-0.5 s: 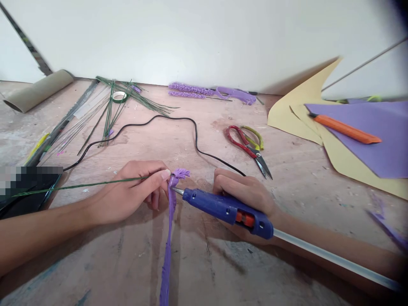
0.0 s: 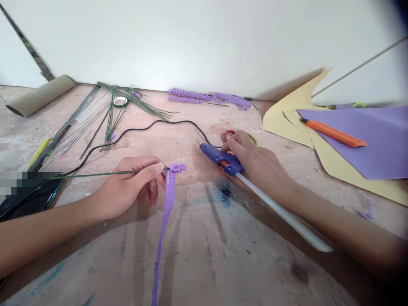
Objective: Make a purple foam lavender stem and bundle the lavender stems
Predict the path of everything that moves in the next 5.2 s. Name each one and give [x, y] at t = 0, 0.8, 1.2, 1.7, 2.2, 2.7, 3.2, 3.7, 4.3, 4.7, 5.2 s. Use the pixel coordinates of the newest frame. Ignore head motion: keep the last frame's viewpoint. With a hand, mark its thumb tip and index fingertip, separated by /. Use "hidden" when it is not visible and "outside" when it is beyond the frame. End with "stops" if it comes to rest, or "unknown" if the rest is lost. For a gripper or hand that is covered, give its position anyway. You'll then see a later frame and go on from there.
blue hot glue gun: [223, 160] [224, 150] stops
green wire stem with purple fringed foam strip: [171, 174] [181, 195] [184, 196] [183, 199] [183, 203] [181, 203] [182, 202] stops
left hand: [165, 165]/[162, 189] [179, 184]/[174, 209] [185, 212]/[185, 210] [185, 220]/[178, 215] [182, 225]/[178, 223] [183, 216]/[180, 218] [180, 191]/[173, 222] [182, 194]/[176, 217] [186, 199]/[184, 216] [180, 194]/[180, 211] [180, 196]/[179, 211]
right hand: [223, 164]/[222, 154] [183, 187]/[191, 207] [187, 191]/[192, 204] [186, 195]/[178, 191] [186, 199]/[184, 204] [185, 201]/[184, 203] [196, 200]/[184, 203] [185, 197]/[187, 207] [186, 198]/[187, 203] [187, 198]/[188, 200] [181, 196]/[185, 206]

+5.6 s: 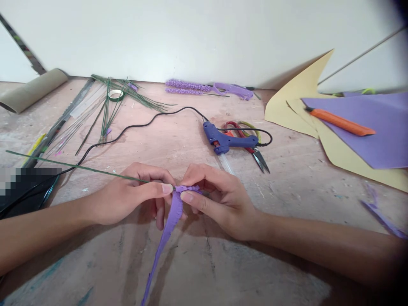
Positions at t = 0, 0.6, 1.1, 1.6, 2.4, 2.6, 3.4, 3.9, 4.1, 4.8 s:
green wire stem with purple fringed foam strip: [178, 193] [178, 192] [177, 201] [179, 196] [179, 192] [179, 190] [180, 188] [180, 185] [181, 185] [175, 196]
left hand: [178, 190]/[178, 203] [179, 190]/[179, 200] [184, 214]/[178, 208] [180, 193]/[175, 208] [181, 186]/[179, 209] [180, 184]/[178, 209] [179, 185]/[180, 205] [178, 174]/[183, 206] [178, 175]/[183, 205] [191, 195]/[172, 206]
right hand: [181, 194]/[183, 197] [185, 191]/[175, 176] [186, 196]/[181, 199] [188, 194]/[178, 190] [184, 188]/[183, 193] [185, 189]/[185, 191] [182, 184]/[189, 205] [185, 184]/[179, 182] [187, 185]/[186, 179] [184, 200]/[179, 203]

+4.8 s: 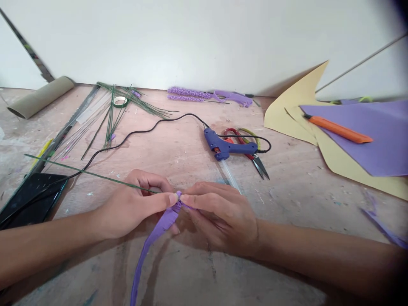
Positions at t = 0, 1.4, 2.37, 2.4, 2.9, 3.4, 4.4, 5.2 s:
blue hot glue gun: [224, 147] [238, 148] [225, 207] [225, 207] [228, 205] [229, 206] [227, 210] [226, 212]
green wire stem with purple fringed foam strip: [177, 201] [166, 168] [172, 179] stops
left hand: [193, 201]/[175, 211] [161, 163]/[154, 185] [172, 172]/[160, 198] stops
right hand: [186, 206]/[182, 209] [223, 165]/[225, 150] [211, 201]/[211, 198] [211, 200]/[211, 198] [212, 202]/[219, 200] [213, 200]/[221, 202] [212, 206]/[220, 204] [211, 207]/[219, 205]

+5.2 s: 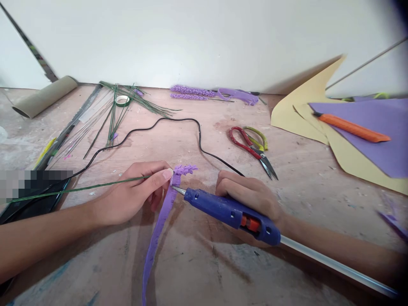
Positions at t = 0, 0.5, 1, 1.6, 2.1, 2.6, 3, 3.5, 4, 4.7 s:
blue hot glue gun: [233, 214] [232, 216] [230, 218] [230, 214] [281, 272] outside [247, 293] [244, 235] [243, 152] [250, 156]
green wire stem with purple fringed foam strip: [176, 177] [176, 176] [175, 176] [174, 171] [170, 166] [167, 161] [164, 159] [151, 141] [163, 162] [185, 194]
left hand: [175, 170]/[165, 197] [174, 171]/[164, 198] [174, 169]/[165, 196] [170, 165]/[162, 190] [166, 158]/[161, 183] [164, 153]/[160, 178] [159, 151]/[157, 176] [142, 131]/[161, 160] [153, 150]/[151, 189] [180, 187]/[177, 214]
right hand: [216, 208]/[224, 207] [216, 203]/[224, 208] [212, 210]/[223, 209] [215, 206]/[220, 207] [249, 236]/[237, 238] [232, 271]/[231, 277] [243, 300]/[229, 280] [266, 257]/[230, 229] [251, 158]/[232, 136] [192, 184]/[196, 210]

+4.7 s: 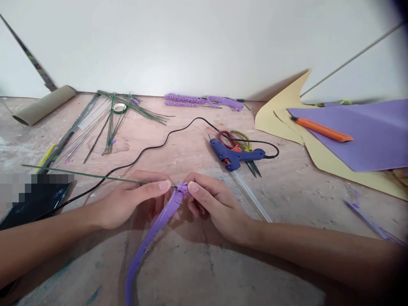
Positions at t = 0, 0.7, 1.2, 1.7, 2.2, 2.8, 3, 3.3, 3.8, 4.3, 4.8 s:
green wire stem with purple fringed foam strip: [179, 191] [180, 191] [178, 194] [176, 197] [176, 197] [177, 196] [179, 200] [176, 201] [167, 175] [170, 177] [171, 180]
left hand: [175, 185]/[172, 209] [178, 183]/[184, 211] [182, 186]/[181, 210] [181, 192]/[176, 209] [179, 196]/[176, 212] [182, 190]/[186, 219] [182, 192]/[183, 220] [180, 196]/[178, 221] [169, 167]/[175, 185] [174, 172]/[173, 195] [173, 175]/[165, 205]
right hand: [184, 182]/[189, 205] [184, 187]/[186, 198] [181, 192]/[184, 199] [181, 202]/[181, 196] [178, 197]/[180, 204] [183, 198]/[188, 202] [181, 199]/[186, 203] [178, 203]/[183, 205] [180, 199]/[184, 207] [166, 216]/[171, 217] [167, 210]/[171, 217]

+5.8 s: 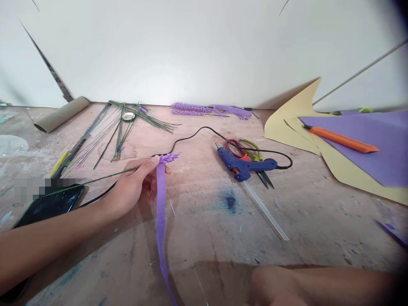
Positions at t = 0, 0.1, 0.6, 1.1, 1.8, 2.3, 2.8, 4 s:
green wire stem with purple fringed foam strip: [161, 164] [163, 165] [169, 173] [177, 183] [177, 183] [169, 170] [179, 189] [184, 206]
left hand: [161, 157]/[170, 174] [163, 159]/[172, 176] [169, 165]/[176, 186] [184, 185]/[181, 204] [172, 174]/[183, 199] [169, 162]/[176, 183] [177, 179]/[168, 209] [184, 209]/[168, 220]
right hand: [221, 305]/[237, 305] [248, 289]/[255, 305] [210, 191]/[205, 193] [183, 196]/[180, 196] [187, 209]/[183, 218] unknown

